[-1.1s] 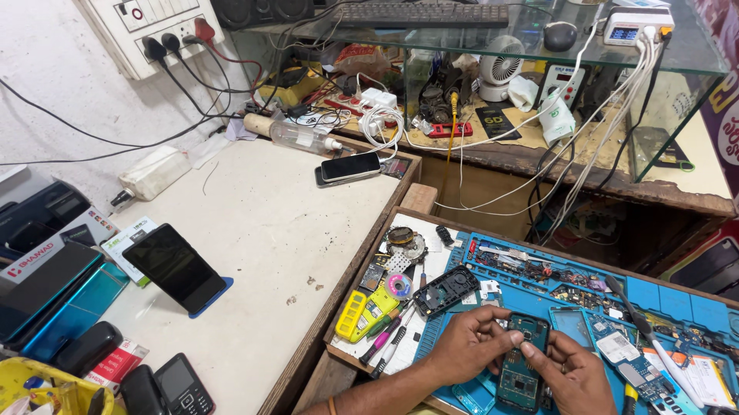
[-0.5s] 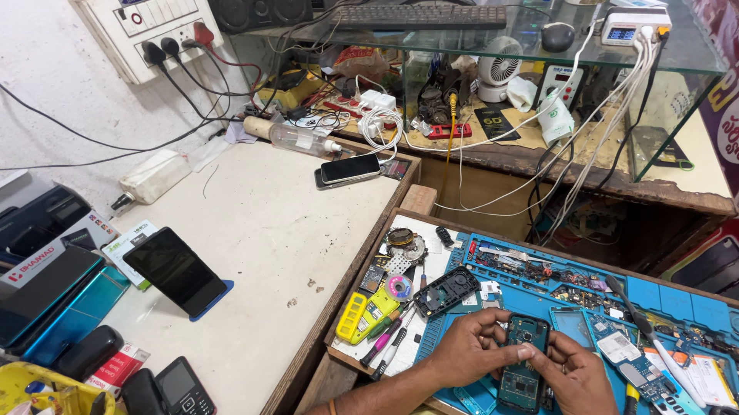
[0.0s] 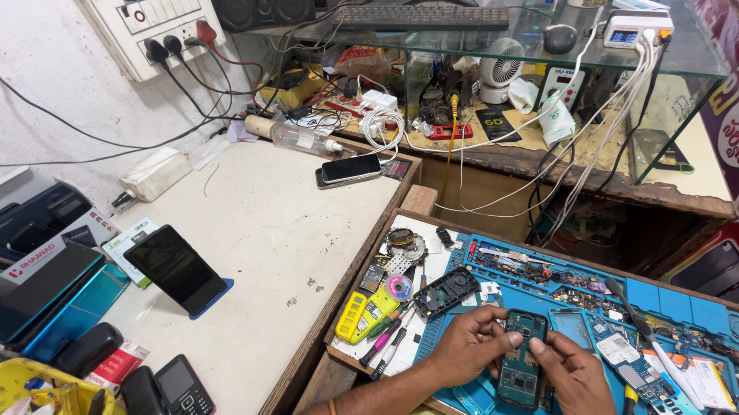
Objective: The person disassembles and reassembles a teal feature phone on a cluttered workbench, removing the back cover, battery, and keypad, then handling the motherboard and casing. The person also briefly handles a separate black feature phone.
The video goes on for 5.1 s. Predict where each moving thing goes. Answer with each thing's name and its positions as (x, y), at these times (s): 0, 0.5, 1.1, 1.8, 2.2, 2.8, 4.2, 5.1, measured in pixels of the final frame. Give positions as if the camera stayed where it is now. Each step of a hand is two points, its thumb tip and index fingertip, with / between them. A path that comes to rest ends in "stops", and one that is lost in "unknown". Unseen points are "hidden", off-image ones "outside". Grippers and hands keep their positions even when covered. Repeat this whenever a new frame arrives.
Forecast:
teal feature phone with exposed circuit board: (522, 360) (517, 354) (516, 354) (516, 354) (515, 354) (511, 350) (517, 348) (512, 324)
left hand: (515, 338)/(512, 317) (511, 331)/(510, 319) (510, 331)/(509, 317) (511, 332)/(508, 316) (511, 332)/(509, 317) (506, 328)/(503, 314) (515, 335)/(511, 328) (503, 321)/(503, 311)
right hand: (536, 345)/(526, 336) (527, 346)/(524, 332) (527, 346)/(524, 334) (526, 346)/(523, 335) (528, 350)/(522, 336) (530, 349)/(524, 337) (527, 352)/(524, 337) (524, 360)/(520, 340)

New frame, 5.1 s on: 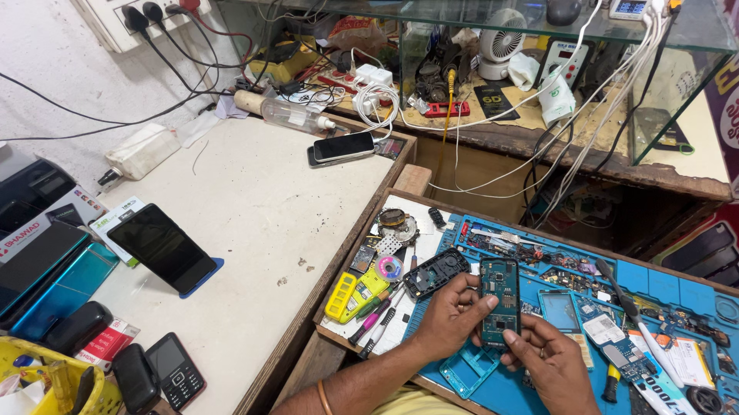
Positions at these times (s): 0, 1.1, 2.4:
left hand: (491, 300)/(491, 291) (493, 306)/(494, 300) (500, 313)/(496, 306)

